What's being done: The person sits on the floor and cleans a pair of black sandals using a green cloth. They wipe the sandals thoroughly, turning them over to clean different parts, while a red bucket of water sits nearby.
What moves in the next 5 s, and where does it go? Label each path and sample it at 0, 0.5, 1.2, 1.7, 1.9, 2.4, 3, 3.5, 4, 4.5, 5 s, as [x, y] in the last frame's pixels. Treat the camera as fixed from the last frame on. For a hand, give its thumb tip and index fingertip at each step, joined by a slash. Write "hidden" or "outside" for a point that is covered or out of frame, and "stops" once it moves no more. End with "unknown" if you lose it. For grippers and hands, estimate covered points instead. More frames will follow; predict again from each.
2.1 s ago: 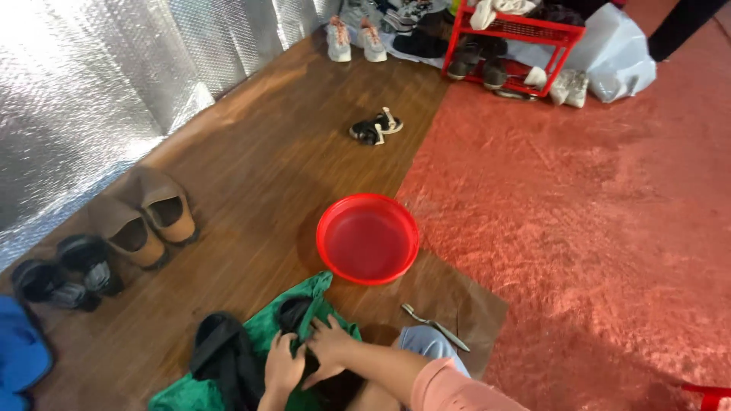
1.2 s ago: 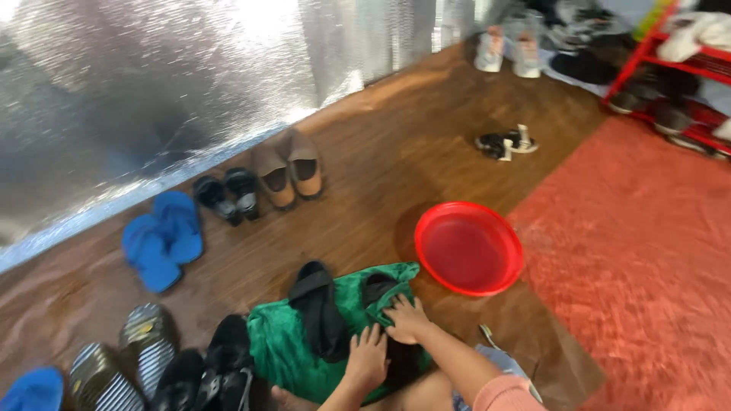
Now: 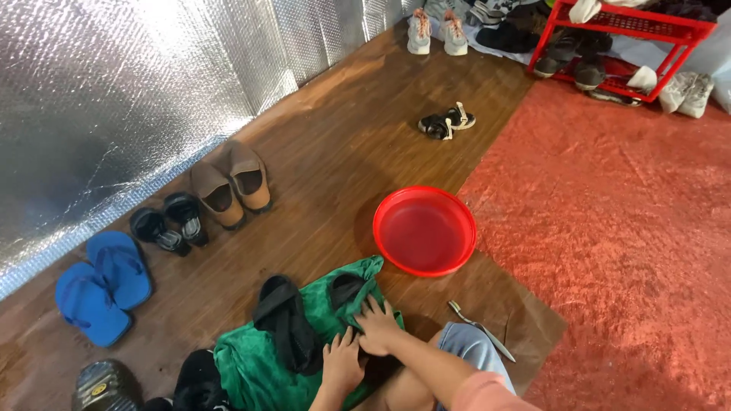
left hand: [365, 353]/[358, 333] [365, 355]/[355, 334] [368, 355]/[353, 330] [368, 355]/[361, 332] [369, 355]/[363, 352] [370, 358]/[363, 345] [368, 352]/[358, 348] [370, 353]/[360, 354] [371, 354]/[363, 338] [369, 356]/[361, 340] [371, 361]/[361, 332]
right hand: [355, 334]/[351, 313] [339, 336]/[351, 320] [342, 338]/[354, 323] [351, 335]/[352, 315] [338, 330]/[349, 304] [343, 332]/[350, 305] [339, 332]/[346, 313] [343, 335]/[349, 316] [354, 336]/[351, 323] [353, 336]/[349, 321] [349, 328]/[347, 312]

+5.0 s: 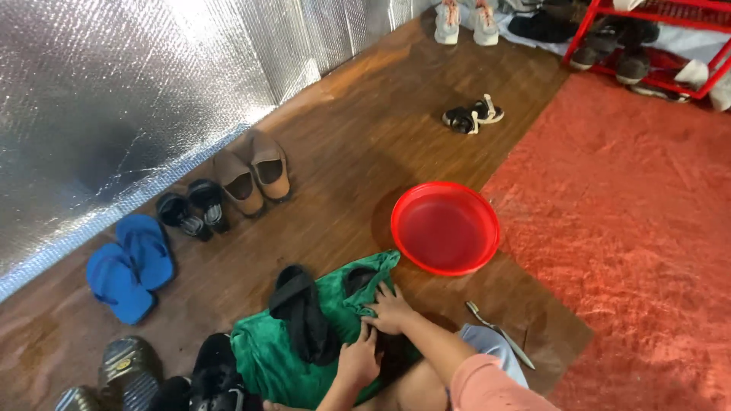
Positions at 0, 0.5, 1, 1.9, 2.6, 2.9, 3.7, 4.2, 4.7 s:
right hand: [361, 319]/[360, 303] [384, 324]/[383, 322] [368, 325]/[366, 306] [370, 339]/[362, 323] [374, 332]/[366, 313] [362, 315]/[362, 300] [373, 318]/[371, 301] [373, 331]/[367, 325] [381, 332]/[374, 320]

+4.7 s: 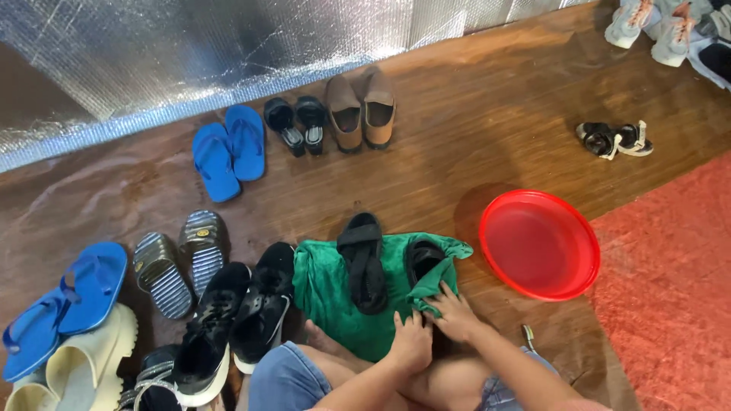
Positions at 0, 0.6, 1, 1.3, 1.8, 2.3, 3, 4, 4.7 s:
green cloth: [369, 292] [368, 288] [378, 284] [380, 281] [366, 278] [361, 279] [358, 282] [358, 284] [363, 285]
left hand: [427, 341]/[427, 313] [434, 327]/[426, 320] [428, 332]/[413, 308] [414, 313]/[415, 309] [412, 312]/[412, 305] [434, 322]/[426, 313] [433, 321]/[427, 321] [418, 304]/[415, 315] [424, 320]/[419, 321]
right hand: [425, 314]/[420, 299] [437, 306]/[435, 310] [500, 281]/[491, 289] [514, 290]/[501, 294] [425, 314]/[422, 312] [433, 287]/[435, 286] [469, 287]/[467, 281] [442, 285]/[438, 282] [424, 285]/[427, 280]

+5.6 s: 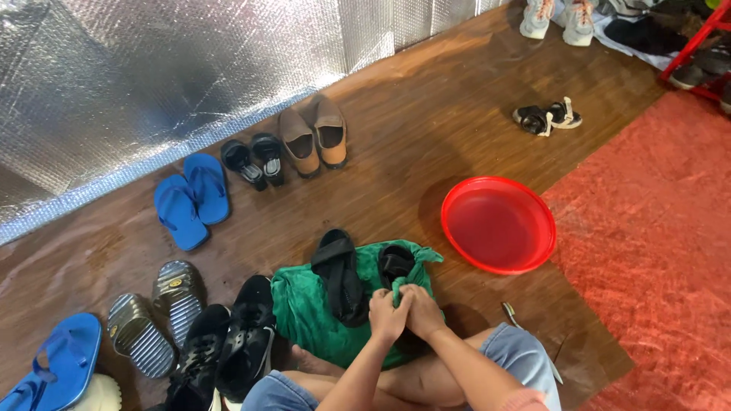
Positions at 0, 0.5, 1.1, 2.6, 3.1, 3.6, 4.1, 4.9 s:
green cloth: [346, 304] [344, 303] [341, 305] [341, 296] [340, 303] [348, 300] [341, 302] [369, 298]
left hand: [409, 293]/[399, 301] [414, 342]/[396, 310] [410, 351]/[392, 314] [418, 319]/[402, 284] [411, 333]/[413, 328] [406, 317]/[402, 296] [407, 333]/[402, 299] [383, 289]/[384, 276]
right hand: [400, 303]/[399, 292] [402, 276]/[405, 282] [392, 301]/[390, 304] [416, 287]/[421, 286] [415, 304]/[430, 286] [396, 307]/[400, 295] [413, 288]/[411, 277] [473, 271]/[468, 274]

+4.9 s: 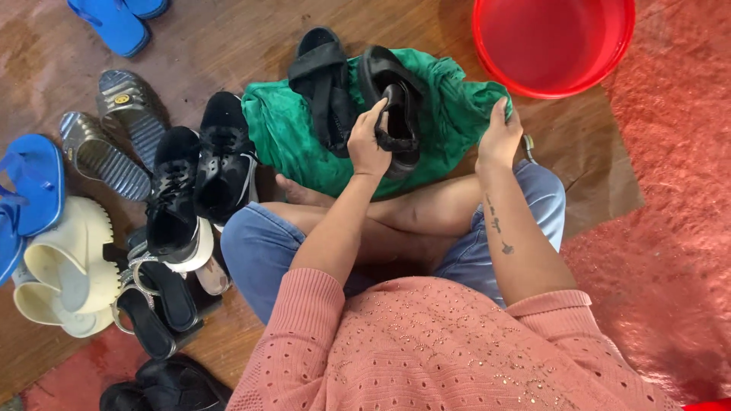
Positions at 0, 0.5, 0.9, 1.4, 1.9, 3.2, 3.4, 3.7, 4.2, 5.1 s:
black strap sandal: [389, 110] [385, 113] [386, 116] [389, 115] [382, 107] [383, 107] [381, 107] [381, 100] [381, 95] [378, 91]
green cloth: [365, 126] [363, 128] [346, 129] [349, 128] [335, 130] [341, 137] [339, 138] [340, 132] stops
left hand: [384, 113]/[385, 97] [391, 156]/[395, 135] [410, 142]/[402, 130] [381, 112]/[380, 122] [409, 150]/[399, 150] [407, 146]/[409, 132] [408, 142]/[411, 134] [406, 116]/[412, 106] [408, 116]/[394, 93] [396, 90]/[375, 85]
right hand: [500, 94]/[492, 98] [507, 109]/[493, 105] [451, 124]/[448, 123] [459, 122]/[458, 117] [372, 169]/[382, 151] [358, 175]/[380, 141] [357, 169]/[377, 137] [367, 160]/[382, 130] [365, 166]/[376, 140] [357, 179]/[383, 144]

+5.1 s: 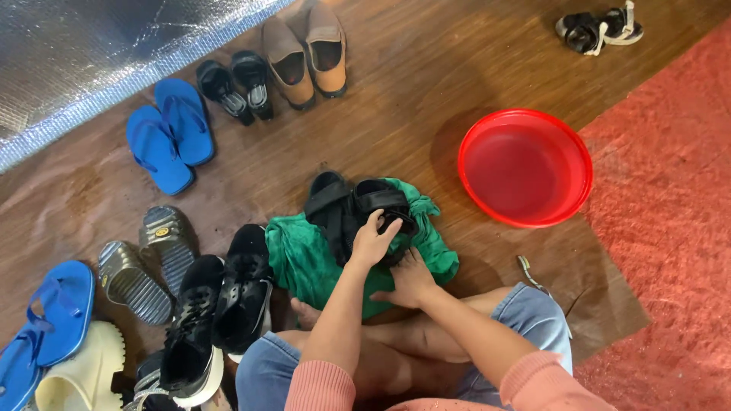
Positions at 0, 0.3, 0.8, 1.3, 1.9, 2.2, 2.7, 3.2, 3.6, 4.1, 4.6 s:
left hand: [401, 220]/[382, 212] [409, 231]/[386, 217] [401, 226]/[379, 214] [384, 225]/[385, 210] [398, 221]/[402, 212] [391, 219]/[393, 207] [393, 218]/[388, 204] [398, 214]/[387, 210] [398, 216]/[385, 206] [404, 215]/[387, 202] [404, 218]/[385, 203]
right hand: [368, 299]/[391, 263] [370, 287]/[388, 248] [365, 271]/[384, 237] [388, 264]/[398, 245] [369, 256]/[385, 225] [376, 255]/[388, 228] [367, 258]/[381, 229] [373, 285]/[400, 255] [363, 264]/[386, 243] [390, 297]/[387, 247] [376, 263]/[393, 234]

